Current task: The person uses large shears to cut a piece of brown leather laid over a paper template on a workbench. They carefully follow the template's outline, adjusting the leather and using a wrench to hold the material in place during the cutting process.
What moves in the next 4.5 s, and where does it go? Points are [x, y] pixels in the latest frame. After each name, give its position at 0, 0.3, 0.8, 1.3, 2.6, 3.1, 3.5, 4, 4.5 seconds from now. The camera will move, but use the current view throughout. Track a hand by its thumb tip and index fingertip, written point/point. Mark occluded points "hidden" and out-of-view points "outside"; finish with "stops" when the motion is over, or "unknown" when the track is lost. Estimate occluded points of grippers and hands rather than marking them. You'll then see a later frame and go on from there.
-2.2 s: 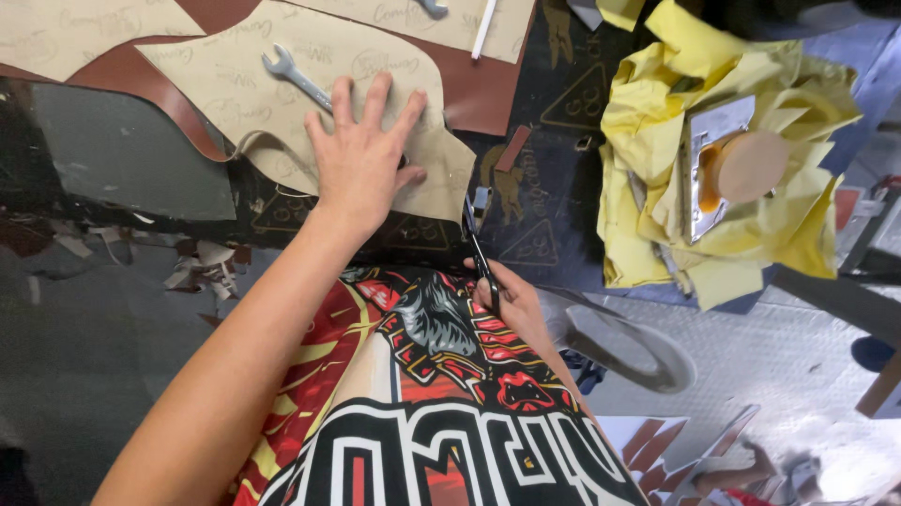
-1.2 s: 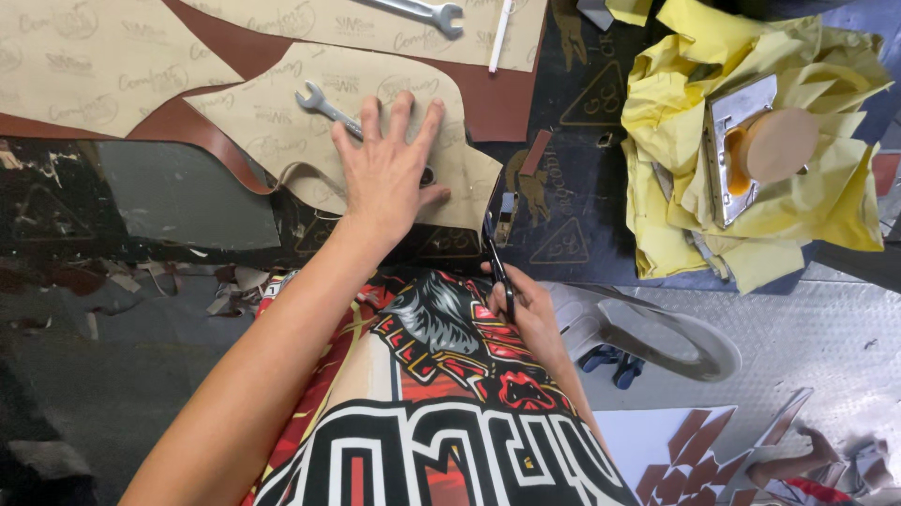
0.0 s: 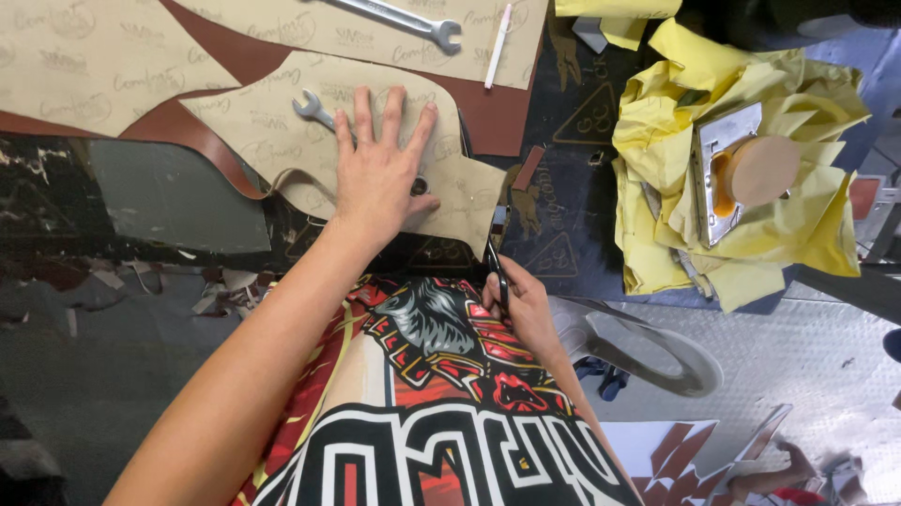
large black shears: [493, 253] [498, 238] [506, 201] [520, 160] [529, 104] [518, 87] [497, 79] [478, 63] [468, 49]
left hand: [431, 202]/[431, 102] [430, 201]/[431, 98] [427, 199]/[430, 98] [430, 200]/[433, 99] [430, 139]/[404, 89] [434, 138]/[409, 89] [426, 136]/[401, 95] [416, 130]/[400, 92] [372, 112]/[331, 79]
right hand: [490, 275]/[481, 256] [497, 266]/[488, 249] [523, 252]/[506, 236] [562, 217]/[544, 204] [608, 143]/[583, 134] [591, 126]/[568, 114] [575, 100]/[549, 95] [545, 79]/[520, 84] [543, 51]/[521, 62]

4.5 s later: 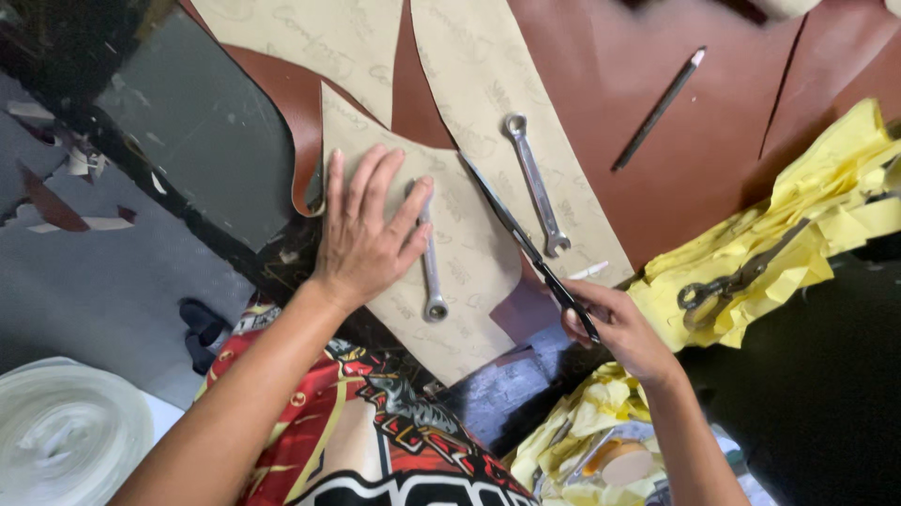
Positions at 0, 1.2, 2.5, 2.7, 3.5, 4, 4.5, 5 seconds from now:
large black shears: [527, 246] [590, 181] [577, 174] [572, 171] [542, 188] [512, 202] [475, 202] [459, 198]
left hand: [430, 226]/[427, 179] [437, 215]/[431, 161] [430, 220]/[422, 166] [429, 219]/[420, 165] [373, 185]/[366, 153] [373, 190]/[364, 153] [373, 200]/[362, 160] [368, 200]/[355, 159]
right hand: [570, 314]/[548, 291] [696, 204]/[669, 204] [683, 190]/[635, 188] [665, 183]/[628, 186] [634, 224]/[595, 211] [583, 248]/[546, 234] [539, 259]/[505, 239] [524, 257]/[493, 234]

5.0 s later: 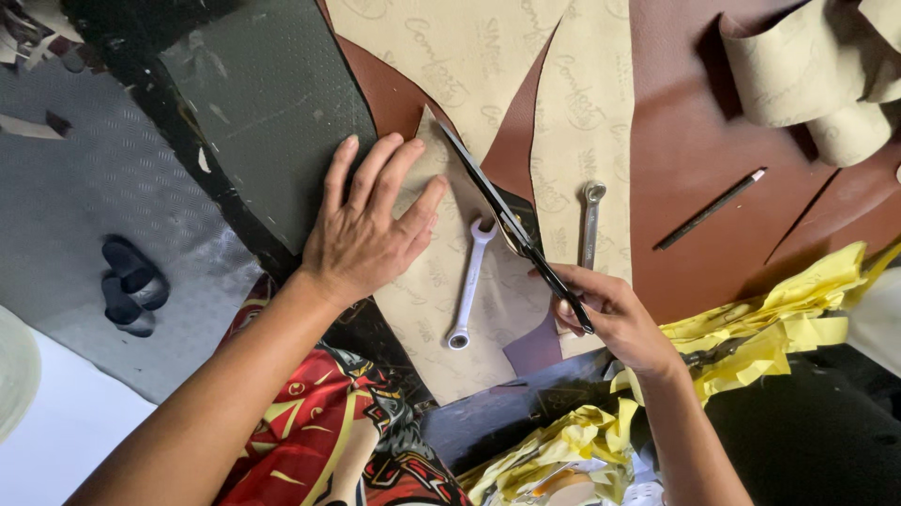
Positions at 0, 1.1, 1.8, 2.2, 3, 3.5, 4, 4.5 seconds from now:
large black shears: [515, 229] [585, 242] [514, 332] [502, 328] [399, 332] [465, 356] [492, 360] [487, 350]
large silver ratchet wrench: [470, 284] [470, 284] [438, 292] [414, 289] outside outside stops
short notched beige template with leather piece: [458, 267] [458, 267] [458, 267] [458, 267] [458, 267] [425, 277] [431, 284] [425, 312]
left hand: [433, 217]/[437, 178] [431, 220]/[437, 175] [444, 260]/[448, 254] [372, 252]/[383, 243] outside [383, 179]/[430, 163] [367, 240]/[405, 210] [332, 182]/[348, 165]
right hand: [567, 306]/[540, 273] [591, 327]/[559, 293] [469, 378]/[484, 359] [447, 368]/[463, 352] [357, 357]/[370, 334] [409, 369]/[435, 374] [442, 334]/[482, 340] [432, 366]/[462, 371]

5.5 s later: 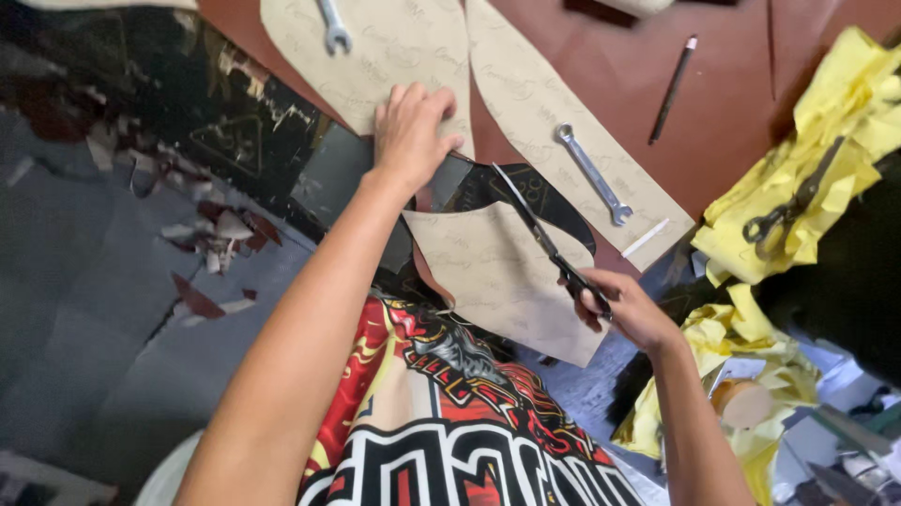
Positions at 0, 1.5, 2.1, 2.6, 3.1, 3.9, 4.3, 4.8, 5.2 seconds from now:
large black shears: [546, 243] [541, 225] [539, 224] [543, 226] [542, 216] [544, 191] [537, 192] [527, 189] [513, 182]
left hand: [459, 142]/[450, 115] [462, 154]/[446, 126] [456, 152]/[446, 129] [442, 149]/[441, 121] [425, 145]/[439, 114] [416, 157]/[420, 128] [402, 159]/[399, 138] stops
right hand: [579, 293]/[562, 288] [587, 272]/[572, 253] [592, 268]/[574, 249] [595, 269]/[579, 251] [597, 254]/[576, 241] [601, 213]/[583, 205] [597, 210]/[581, 204] [588, 203]/[568, 199] [574, 194]/[555, 189]

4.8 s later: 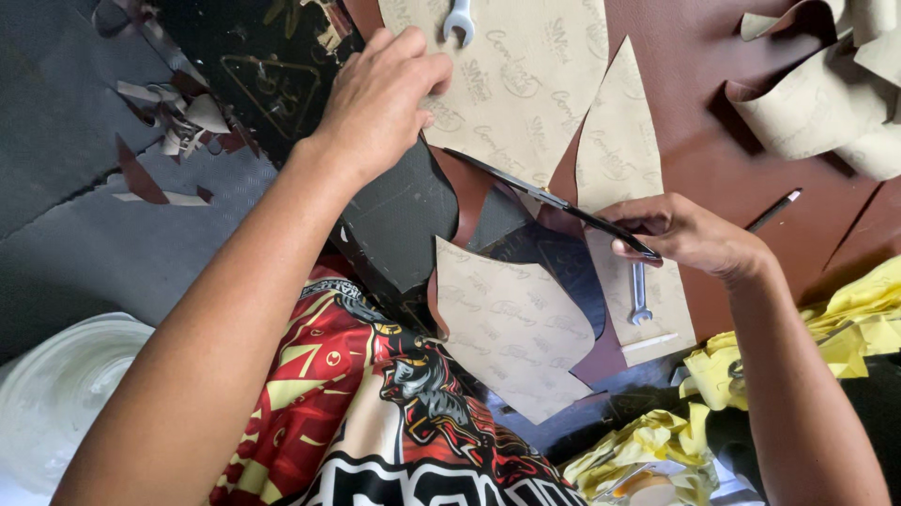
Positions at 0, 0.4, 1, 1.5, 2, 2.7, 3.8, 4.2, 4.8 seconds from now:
large black shears: [552, 200] [541, 188] [523, 226] [559, 358] [493, 298] [482, 231] [475, 224] stops
curled brown leather strip: [434, 281] [434, 281] [434, 281] [439, 304] [207, 225] hidden hidden hidden hidden
left hand: [432, 114]/[435, 89] [430, 113]/[432, 87] [431, 115]/[437, 90] [447, 253]/[461, 241] [212, 180]/[206, 179] [445, 103]/[432, 64] [445, 103]/[433, 65] [445, 104]/[430, 67] [433, 96]/[423, 55]
right hand: [612, 250]/[591, 232] [604, 237]/[584, 217] [597, 270]/[572, 243] [619, 415]/[598, 382] [518, 355]/[506, 339] [500, 294]/[490, 270] [491, 294]/[484, 268] [494, 294]/[486, 261] [494, 303]/[486, 278]

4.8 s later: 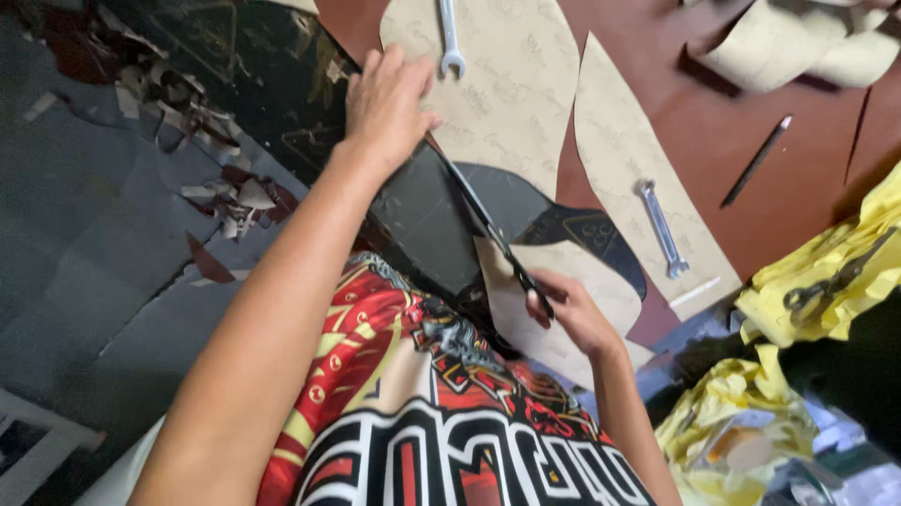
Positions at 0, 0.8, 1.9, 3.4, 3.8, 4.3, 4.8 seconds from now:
large black shears: [494, 235] [491, 236] [474, 208] [447, 186] [435, 183] [416, 213] [400, 206]
left hand: [436, 129]/[422, 99] [425, 121]/[413, 96] [411, 109]/[398, 81] [393, 57]/[385, 41] [393, 49]/[388, 34] [400, 51]/[402, 23] [398, 66]/[397, 23]
right hand: [525, 298]/[514, 279] [523, 287]/[509, 271] [504, 269]/[493, 251] [468, 249]/[461, 234] [449, 243]/[443, 231] [420, 271]/[421, 253] [391, 262]/[396, 246]

